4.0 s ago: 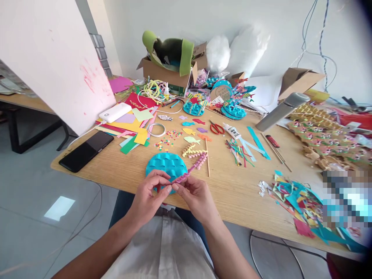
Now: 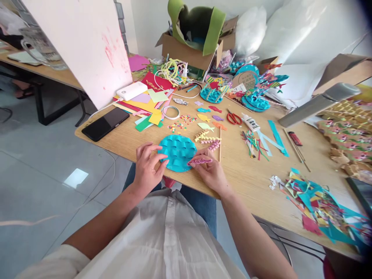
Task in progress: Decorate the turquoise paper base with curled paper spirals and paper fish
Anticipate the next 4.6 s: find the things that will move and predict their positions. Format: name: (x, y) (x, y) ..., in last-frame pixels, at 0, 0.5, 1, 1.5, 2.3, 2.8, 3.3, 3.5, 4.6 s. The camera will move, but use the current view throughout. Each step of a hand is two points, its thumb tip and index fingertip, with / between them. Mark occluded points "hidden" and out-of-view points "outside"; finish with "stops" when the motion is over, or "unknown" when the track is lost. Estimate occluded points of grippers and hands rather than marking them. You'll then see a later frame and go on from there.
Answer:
magenta paper spiral: (200, 161) (192, 164) (193, 165) (191, 166) (190, 159) (190, 157) (192, 158) (191, 160) (189, 158)
left hand: (167, 160)/(167, 159) (180, 169)/(181, 171) (181, 168)/(184, 169) (183, 166)/(185, 169) (187, 163)/(187, 165) (190, 161)/(189, 163) (190, 163)/(190, 162) (190, 163)/(190, 164) (187, 163)/(188, 165)

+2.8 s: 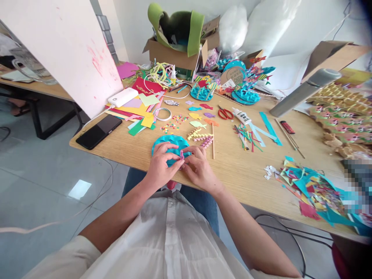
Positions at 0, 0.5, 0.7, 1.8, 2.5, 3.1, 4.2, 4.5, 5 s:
left hand: (182, 159)/(181, 161) (182, 161)/(182, 160) (182, 161)/(182, 162) (180, 162)/(181, 163) (179, 162)/(181, 164) (180, 162)/(181, 164) (181, 162)/(180, 165) (179, 169)/(178, 165) (175, 172)/(177, 175)

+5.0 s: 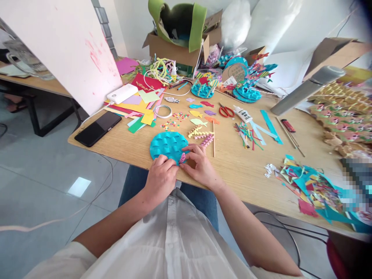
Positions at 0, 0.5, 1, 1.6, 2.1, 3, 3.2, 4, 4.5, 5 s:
magenta paper spiral: (183, 158) (183, 155) (180, 155) stops
left hand: (176, 170)/(177, 173) (177, 169)/(178, 171) (172, 167)/(176, 168) (174, 167)/(177, 168) (174, 169)/(174, 171) (172, 172)/(178, 167) (173, 171)/(178, 167) (174, 169)/(178, 166) (171, 169)/(176, 166) (166, 163)/(154, 139)
right hand: (181, 164)/(181, 162) (181, 164)/(181, 158) (179, 162)/(180, 161) (178, 160)/(180, 164) (179, 160)/(181, 164) (210, 149)/(208, 150) (193, 157)/(190, 153) (205, 139)/(204, 140) (207, 144)/(204, 147) (202, 140)/(209, 148)

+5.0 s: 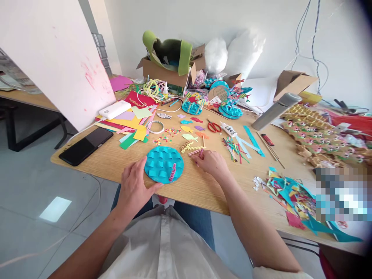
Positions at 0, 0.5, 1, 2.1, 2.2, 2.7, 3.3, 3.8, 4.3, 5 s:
magenta paper spiral: (201, 157) (206, 154) (216, 152) (182, 186) (180, 189) (173, 200) (170, 201) (174, 198) (165, 213) (169, 220)
left hand: (159, 181)/(146, 157) (160, 178)/(153, 155) (161, 178)/(154, 155) (175, 174)/(175, 176) (176, 177)/(175, 180) (173, 180)/(170, 185) (174, 181)/(172, 188) (177, 189)/(178, 192) (178, 191)/(176, 194) (184, 199)/(181, 204)
right hand: (194, 155)/(201, 163) (207, 158)/(209, 167) (217, 156)/(219, 161) (187, 193)/(191, 200) (183, 197)/(188, 202) (178, 201)/(178, 212) (171, 208)/(175, 213) (173, 206)/(177, 211) (180, 199)/(180, 205) (180, 191)/(181, 198)

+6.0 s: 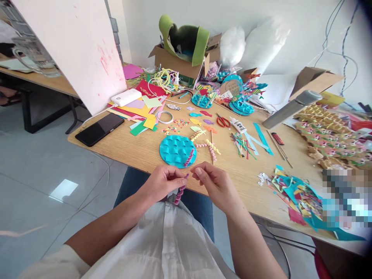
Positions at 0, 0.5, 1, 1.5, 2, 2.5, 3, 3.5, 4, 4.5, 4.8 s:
magenta paper spiral: (180, 193) (182, 188) (189, 179) (188, 174) (182, 172) (176, 162) (170, 170) (170, 170) (179, 156) stops
left hand: (192, 181)/(187, 185) (187, 172)/(184, 177) (181, 162)/(181, 165) (185, 186)/(185, 189) (180, 184)/(178, 187) (175, 176)/(175, 182) (171, 161)/(171, 160) (171, 158)/(171, 162) (160, 166)/(172, 165) (162, 169)/(173, 166) (163, 169)/(172, 167)
right hand: (195, 168)/(191, 175) (180, 188)/(183, 195) (185, 182)/(187, 189) (185, 176)/(186, 181) (176, 182)/(177, 186) (171, 175)/(171, 177) (173, 177)/(172, 182) (175, 179)/(172, 183) (175, 162)/(173, 166) stops

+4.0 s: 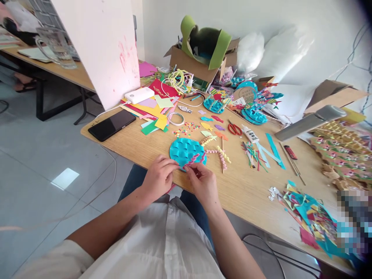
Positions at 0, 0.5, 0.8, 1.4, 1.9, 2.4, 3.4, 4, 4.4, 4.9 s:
magenta paper spiral: (191, 161) (190, 160) (189, 161) (187, 162) (185, 161) (184, 159) (187, 158) (186, 157) (187, 157) (186, 160)
left hand: (170, 169)/(183, 169) (172, 172)/(183, 170) (173, 172)/(182, 171) (172, 172)/(182, 172) (186, 164)/(186, 162) (185, 160)/(184, 163) (186, 161)/(186, 162) (186, 160)/(186, 161) (189, 160)/(187, 155) (190, 156)/(189, 156)
right hand: (186, 167)/(184, 170) (184, 166)/(182, 167) (184, 166)/(181, 168) (183, 167)/(181, 169) (185, 168)/(180, 172) (183, 167)/(180, 167) (183, 167)/(180, 168) (183, 168)/(180, 169) (211, 169)/(206, 167) (190, 150)/(188, 152)

